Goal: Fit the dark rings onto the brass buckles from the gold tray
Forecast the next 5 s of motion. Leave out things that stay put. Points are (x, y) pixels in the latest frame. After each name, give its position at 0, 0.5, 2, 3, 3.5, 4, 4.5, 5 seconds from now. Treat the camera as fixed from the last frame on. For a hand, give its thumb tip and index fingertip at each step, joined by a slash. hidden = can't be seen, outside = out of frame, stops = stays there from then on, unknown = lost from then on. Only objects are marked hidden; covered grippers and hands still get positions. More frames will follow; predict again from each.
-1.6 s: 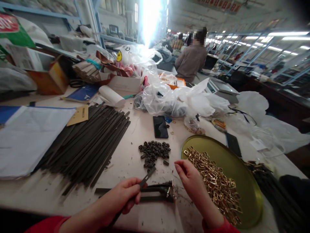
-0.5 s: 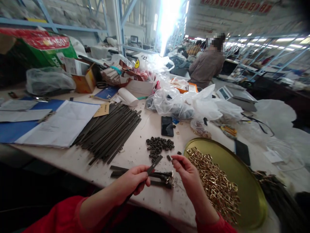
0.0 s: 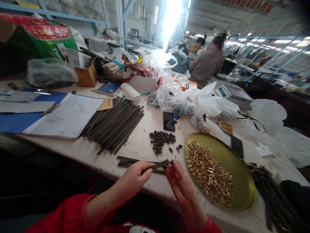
dark leather strap: (152, 168) (150, 175) (155, 185) (165, 177) (161, 174) (157, 182) (152, 169) (150, 165)
small dark ring: (171, 162) (167, 169) (162, 182) hidden hidden hidden hidden hidden
brass buckle: hidden hidden hidden hidden hidden hidden (159, 175) (158, 168)
left hand: (152, 170)/(156, 166) (151, 181)/(160, 171) (155, 187)/(151, 200) (162, 182)/(162, 169) (159, 176)/(157, 180) (159, 185)/(154, 191) (162, 171)/(155, 178) (158, 167)/(153, 176)
right hand: (174, 164)/(175, 162) (169, 172)/(169, 171) (164, 182)/(162, 177) (164, 180)/(161, 180) (194, 151)/(192, 151) (189, 149)/(191, 150) (167, 178)/(161, 173) (162, 172)/(159, 169)

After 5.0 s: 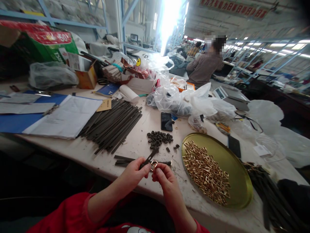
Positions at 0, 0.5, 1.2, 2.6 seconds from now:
dark leather strap: (145, 162) (145, 168) (147, 169) (148, 172)
brass buckle: (154, 166) (153, 168) (154, 171) (158, 171)
left hand: (153, 165)/(149, 173) (151, 170)/(148, 177) (153, 173)/(150, 179) (146, 177)/(144, 184)
right hand: (157, 169)/(154, 167) (154, 171)/(154, 164) (154, 174)/(155, 166) (162, 170)/(162, 166)

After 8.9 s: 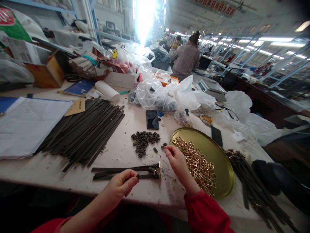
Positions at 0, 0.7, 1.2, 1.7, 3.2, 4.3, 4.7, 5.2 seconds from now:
dark leather strap: (136, 177) (121, 189) (128, 192) (131, 189) (127, 218) (128, 213) (129, 216) (133, 212)
brass buckle: (139, 176) (128, 182) hidden hidden (145, 202) (142, 199) (141, 200) (144, 202)
small dark ring: hidden (145, 156) (136, 183) (135, 184) (136, 208) (137, 202) (136, 204) (139, 203)
left hand: (140, 177)/(137, 182) (130, 177)/(127, 185) (133, 187)/(133, 195) (134, 188)/(139, 176) (139, 210)/(137, 208) (139, 208)/(135, 222) (140, 210)/(134, 225) (139, 212)/(139, 220)
right hand: (165, 149)/(163, 148) (145, 155)/(148, 157) (137, 185)/(140, 182) (144, 184)/(137, 186) (141, 211)/(142, 201) (146, 195)/(140, 192) (143, 202)/(140, 192) (137, 211)/(140, 196)

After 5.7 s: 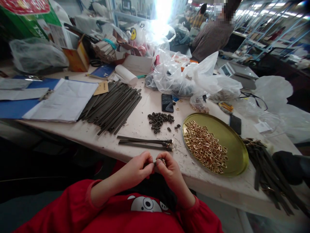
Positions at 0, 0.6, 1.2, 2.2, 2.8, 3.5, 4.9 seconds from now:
dark leather strap: (154, 164) (151, 162) (154, 166) (158, 144) (137, 144) stops
brass buckle: (163, 161) (163, 160) (162, 169) (169, 146) hidden hidden hidden
small dark ring: (155, 164) (155, 162) (157, 166) (162, 145) hidden hidden hidden
dark leather strap: hidden hidden hidden hidden hidden (152, 151) (146, 147)
left hand: (155, 164)/(151, 168) (153, 164)/(152, 164) (157, 169)/(156, 166) (156, 147)/(157, 144) (131, 116)/(128, 113) (151, 153)/(154, 156) (148, 149)/(154, 146)
right hand: (157, 161)/(157, 162) (158, 157)/(158, 160) (156, 167)/(152, 163) (177, 144)/(173, 141) (157, 156)/(160, 146) (166, 138)/(164, 144) (168, 131)/(166, 130)

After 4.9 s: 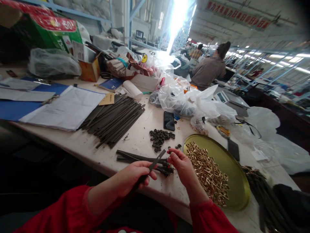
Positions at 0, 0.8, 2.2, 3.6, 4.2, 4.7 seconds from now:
dark leather strap: (150, 169) (158, 166) (164, 177) (151, 173) (152, 170) (154, 172)
small dark ring: (169, 150) (172, 160) hidden hidden hidden hidden
brass buckle: hidden hidden hidden (159, 178) (161, 175) (170, 173)
left hand: (153, 172)/(158, 168) (158, 168)/(156, 176) (166, 182)/(166, 180) (159, 177)/(155, 185) (160, 176)/(156, 179) (156, 178)/(154, 185)
right hand: (172, 153)/(169, 150) (174, 161)/(170, 157) (163, 180)/(160, 178) (161, 177)/(159, 181) (158, 183)/(158, 181) (172, 175)/(171, 170)

